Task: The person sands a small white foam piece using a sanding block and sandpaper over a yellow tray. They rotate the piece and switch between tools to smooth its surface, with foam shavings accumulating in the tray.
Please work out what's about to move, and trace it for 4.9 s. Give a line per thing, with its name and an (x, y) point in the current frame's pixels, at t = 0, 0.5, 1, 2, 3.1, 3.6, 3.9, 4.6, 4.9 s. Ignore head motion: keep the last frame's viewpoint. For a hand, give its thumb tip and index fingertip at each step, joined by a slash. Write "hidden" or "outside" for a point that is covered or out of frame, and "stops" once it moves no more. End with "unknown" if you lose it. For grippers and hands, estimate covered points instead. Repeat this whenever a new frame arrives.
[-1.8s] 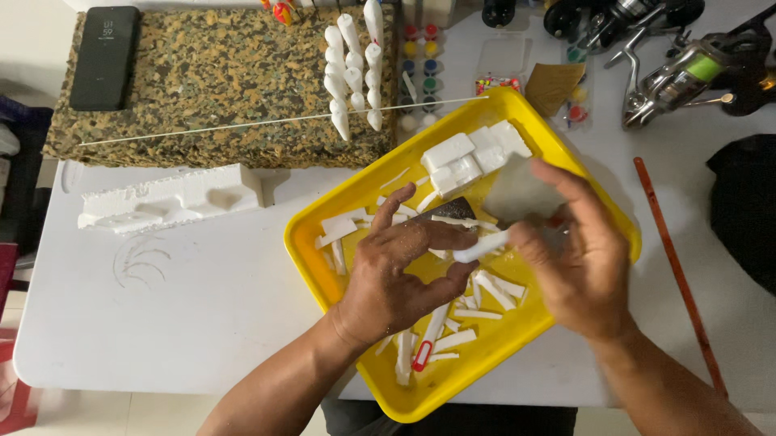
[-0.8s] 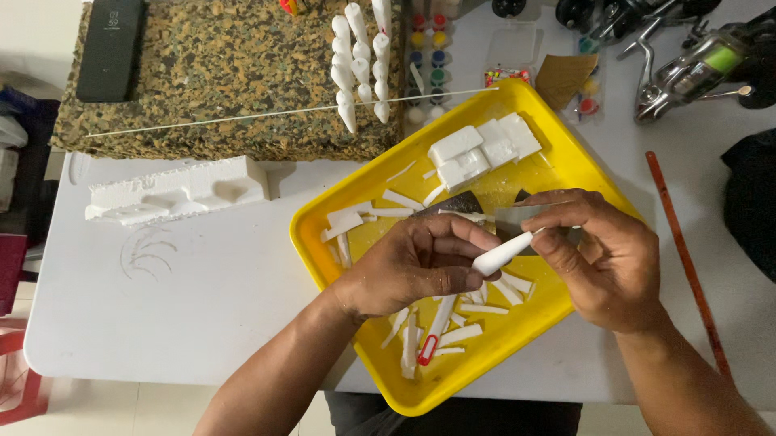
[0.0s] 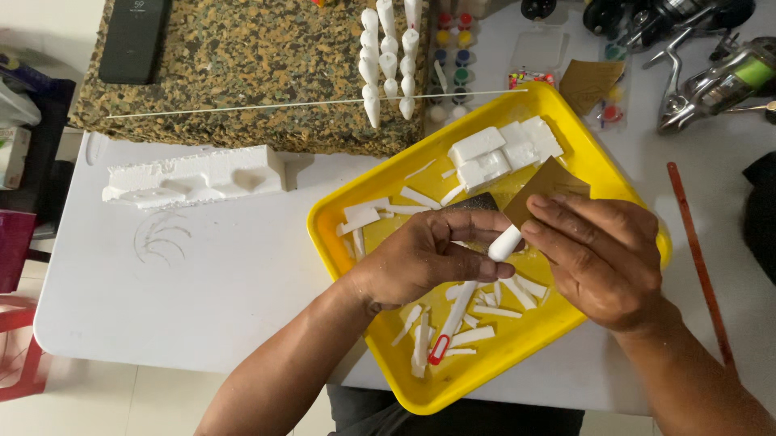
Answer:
tapered white foam piece: (508, 240) (501, 239) (503, 231) (502, 232) (492, 243) (494, 242) (504, 235) stops
sandpaper sheet, grey with brown back: (548, 196) (542, 194) (557, 181) (556, 183) (524, 209) (532, 201) (552, 183) (548, 187) (561, 185)
right hand: (552, 230)/(527, 226) (534, 225)/(515, 216) (536, 223)/(516, 212) (543, 225)/(519, 199) (533, 245)/(492, 230) (534, 241)/(501, 224) (545, 223)/(520, 203) (541, 227)/(517, 211) (550, 228)/(527, 207)

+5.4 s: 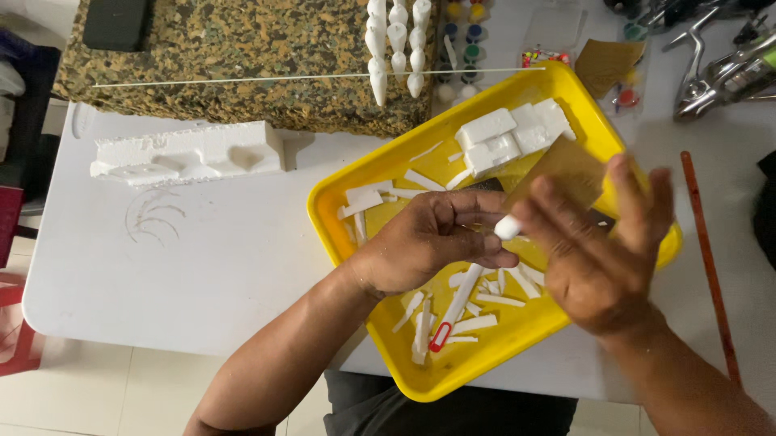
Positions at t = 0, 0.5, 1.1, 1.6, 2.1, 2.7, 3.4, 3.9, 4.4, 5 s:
tapered white foam piece: (509, 225) (506, 228) (503, 233) (500, 237) (498, 236) (510, 222) (500, 234) (499, 238) (498, 240) (500, 234)
sandpaper sheet, grey with brown back: (560, 182) (557, 186) (534, 201) (535, 198) (530, 194) (553, 170) (534, 188) (535, 190) (535, 192) (548, 187)
left hand: (498, 246)/(523, 215) (505, 258)/(526, 205) (503, 263)/(521, 224) (504, 254)/(524, 218) (503, 258)/(521, 207) (497, 250)/(520, 210) (502, 262)/(523, 207) stops
right hand: (552, 225)/(520, 204) (557, 226)/(521, 211) (530, 236)/(500, 229) (540, 233)/(502, 222) (543, 240)/(499, 221) (565, 210)/(528, 191) (548, 232)/(505, 216) (546, 231)/(505, 222) (539, 230)/(503, 227) (551, 246)/(544, 215)

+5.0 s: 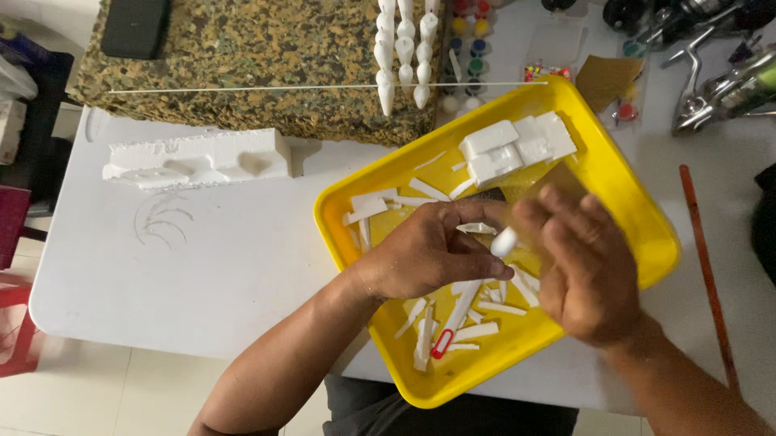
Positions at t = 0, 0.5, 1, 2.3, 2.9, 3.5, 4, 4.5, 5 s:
tapered white foam piece: (504, 242) (502, 248) (498, 250) hidden (509, 239) (496, 254) (512, 247) (529, 241) (531, 252)
sandpaper sheet, grey with brown back: (552, 197) (545, 205) (540, 207) (528, 218) (564, 196) (534, 216) (539, 218) (641, 259) (601, 275)
left hand: (505, 274)/(520, 229) (503, 277)/(522, 233) (503, 272)/(520, 214) (503, 276)/(523, 237) (505, 275)/(521, 224) (503, 277)/(524, 236) (503, 273)/(523, 231) (509, 268)/(534, 229) (530, 272)/(541, 237)
right hand: (554, 255)/(548, 224) (537, 253)/(547, 237) (534, 268)/(530, 238) (526, 275)/(517, 258) (547, 242)/(552, 216) (526, 272)/(516, 251) (526, 276)/(514, 262) (651, 234)/(613, 208) (535, 268)/(545, 247)

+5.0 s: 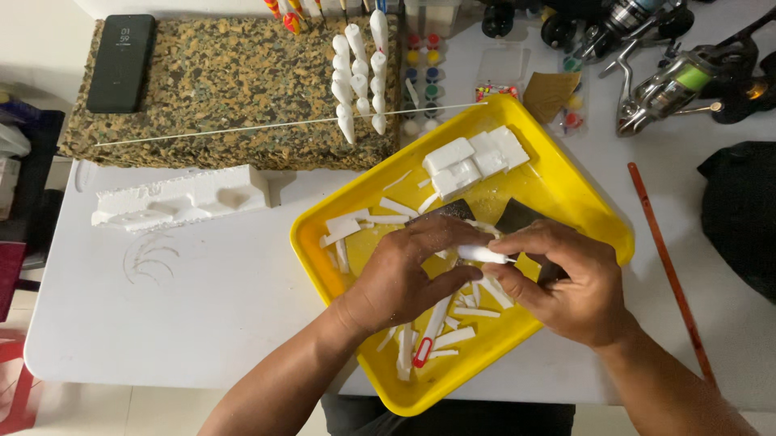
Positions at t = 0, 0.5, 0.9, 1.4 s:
tapered white foam piece: (483, 254) (479, 266) (500, 243) (466, 236)
sandpaper sheet, grey with brown back: (546, 269) (531, 284) (565, 250) (525, 253)
left hand: (483, 273)/(489, 240) (478, 268)/(490, 246) (476, 272)/(482, 232) (456, 241)/(454, 218)
right hand: (489, 269)/(495, 249) (477, 274)/(483, 260) (526, 240)/(523, 226) (484, 247)/(480, 243)

